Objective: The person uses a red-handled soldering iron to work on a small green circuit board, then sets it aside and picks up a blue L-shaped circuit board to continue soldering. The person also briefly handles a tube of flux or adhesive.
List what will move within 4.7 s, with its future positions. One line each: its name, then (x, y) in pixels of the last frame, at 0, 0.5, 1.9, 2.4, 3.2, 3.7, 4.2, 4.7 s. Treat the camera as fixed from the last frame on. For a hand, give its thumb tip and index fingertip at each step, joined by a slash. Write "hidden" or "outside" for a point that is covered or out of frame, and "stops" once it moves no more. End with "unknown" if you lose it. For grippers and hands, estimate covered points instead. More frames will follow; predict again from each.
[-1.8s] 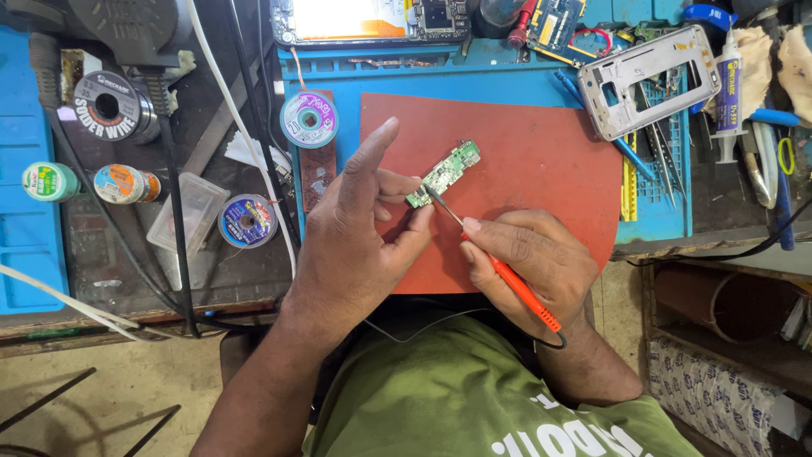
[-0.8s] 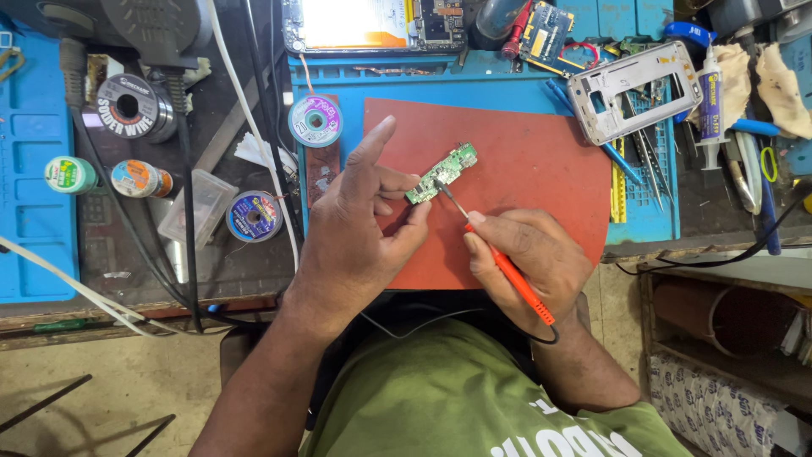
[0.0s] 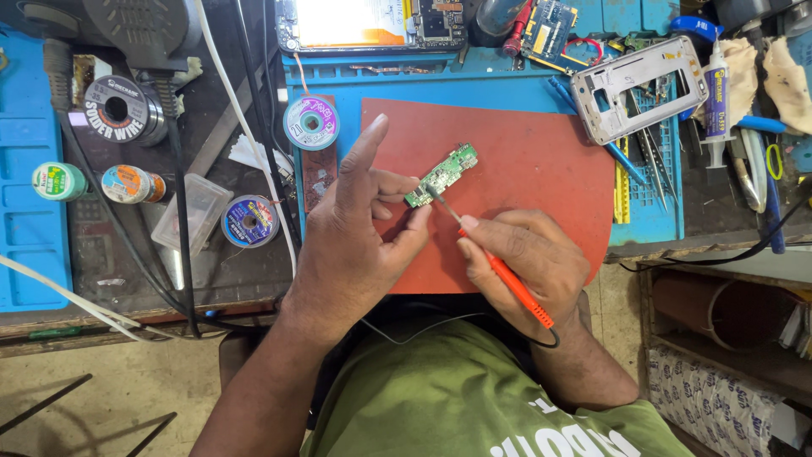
small green circuit board: (441, 175) (443, 176) (148, 239) (94, 279) (416, 245) (421, 225) (421, 190) (456, 175)
red-handled soldering iron: (497, 264) (496, 265) (527, 272) (445, 401) (599, 279) (597, 261) (513, 259) (745, 141)
red rectangular work mat: (487, 197) (487, 197) (487, 197) (487, 197) (467, 197) (455, 181) (464, 176) (464, 176)
left hand: (425, 213)/(379, 119) (427, 208)/(360, 106) (230, 294)/(61, 292) (130, 325)/(60, 326) (396, 285)/(361, 236) (403, 261)/(378, 207) (403, 228)/(373, 169) (437, 210)/(425, 156)
right hand: (467, 244)/(471, 215) (463, 245)/(468, 219) (469, 333)/(476, 232) outside/(387, 408) (550, 288)/(581, 271) (536, 283)/(580, 245) (458, 282)/(503, 256) (704, 136)/(753, 115)

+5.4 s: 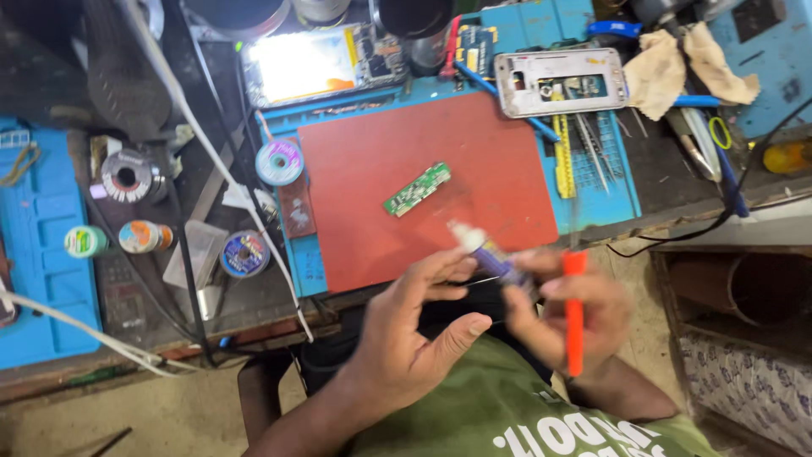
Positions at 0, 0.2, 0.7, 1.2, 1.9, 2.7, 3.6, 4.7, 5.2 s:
red-handled soldering iron: (575, 289) (531, 310) (514, 308) (516, 296) (516, 294) (518, 293) (556, 299) (501, 259) (484, 256)
purple-labelled flux syringe: (497, 264) (442, 285) (447, 261) (446, 256) (444, 254) (446, 258) (472, 259) (628, 77) (628, 77)
left hand: (481, 323)/(456, 257) (441, 291)/(460, 276) (431, 263)/(467, 263) (435, 259)/(468, 257) (434, 257)/(469, 257) (436, 259)/(472, 255) (447, 281)/(474, 256) (404, 225)/(376, 201) (405, 228)/(377, 208)
right hand: (509, 305)/(551, 283) (467, 342)/(514, 306) (476, 351)/(501, 310) (476, 337)/(503, 295) (475, 337)/(502, 293) (476, 339)/(506, 292) (515, 353)/(547, 298) (468, 245)/(475, 227) (453, 235)/(454, 223)

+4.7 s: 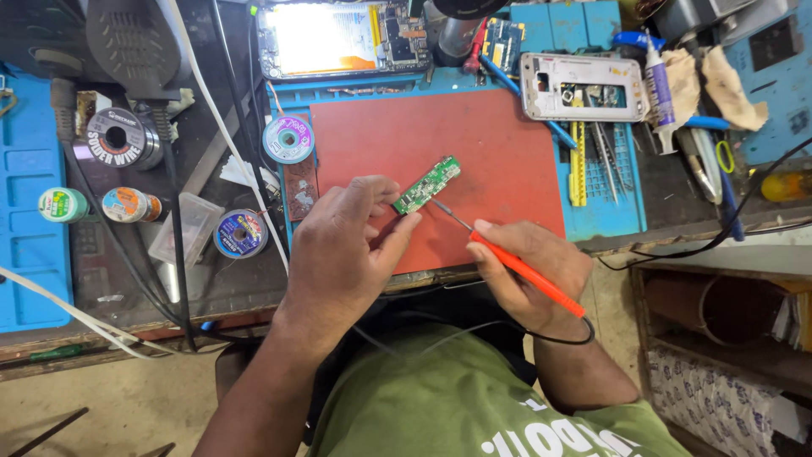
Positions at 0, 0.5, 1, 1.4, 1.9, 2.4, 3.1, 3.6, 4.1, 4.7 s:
red-handled soldering iron: (513, 261) (497, 257) (496, 257) (503, 253) (498, 258) (508, 256) (491, 259) stops
right hand: (479, 245)/(489, 226) (465, 232)/(469, 220) (465, 234)/(471, 219) (468, 229)/(471, 216) (470, 232)/(473, 220) (472, 231)/(477, 219) (459, 236)/(462, 222) stops

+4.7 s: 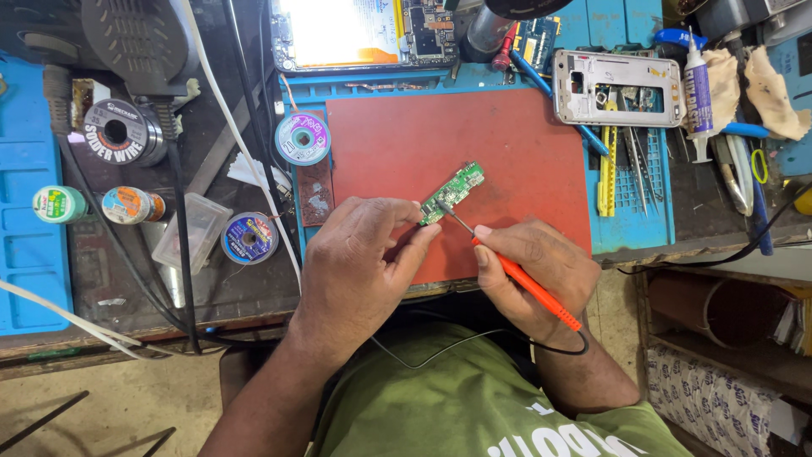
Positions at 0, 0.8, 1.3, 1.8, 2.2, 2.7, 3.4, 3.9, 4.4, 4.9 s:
red-handled soldering iron: (513, 269) (515, 271) (596, 245) (569, 271) (617, 273) (519, 268) (524, 284) (521, 279) (515, 273) (510, 276)
right hand: (476, 246)/(483, 230) (478, 246)/(483, 230) (568, 213)/(564, 204) (545, 258)/(541, 233) (593, 239)/(592, 232) (476, 305)/(493, 252) (498, 268)/(507, 247) (495, 258)/(498, 239) (488, 250)/(492, 229) (481, 253)/(486, 235)

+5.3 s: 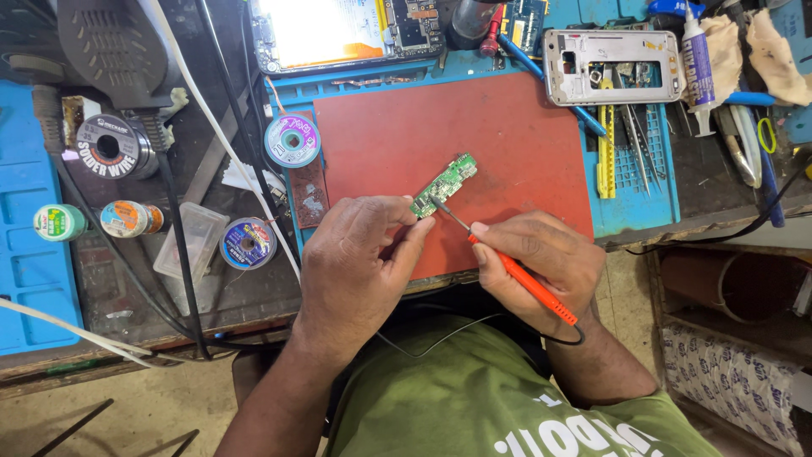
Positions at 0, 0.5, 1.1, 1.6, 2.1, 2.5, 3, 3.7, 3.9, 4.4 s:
red-handled soldering iron: (507, 263) (506, 260) (509, 267) (523, 263) (519, 256) (514, 259) (514, 255) (516, 257) (522, 259) (525, 259)

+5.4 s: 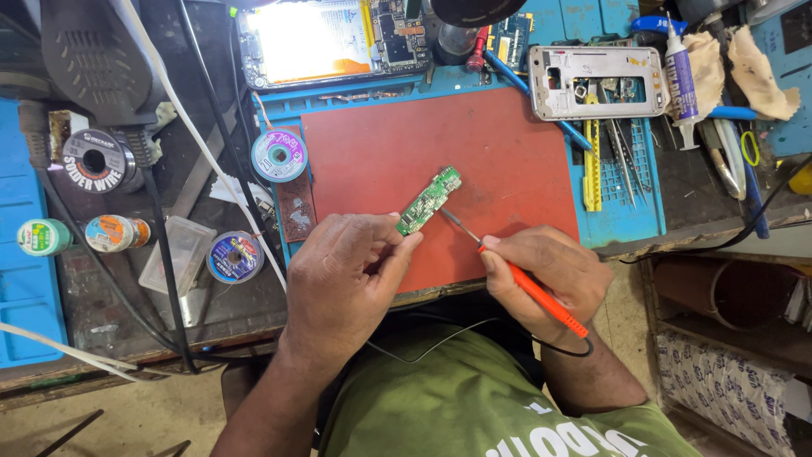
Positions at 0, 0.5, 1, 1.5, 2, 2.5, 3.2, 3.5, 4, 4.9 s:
right hand: (489, 249)/(493, 240) (488, 253)/(494, 244) (480, 257)/(486, 246) (477, 260)/(485, 248) (472, 266)/(480, 255) (479, 256)/(485, 247) (473, 267)/(481, 254) (475, 260)/(483, 249) (472, 269)/(481, 255) (478, 254)/(483, 238)

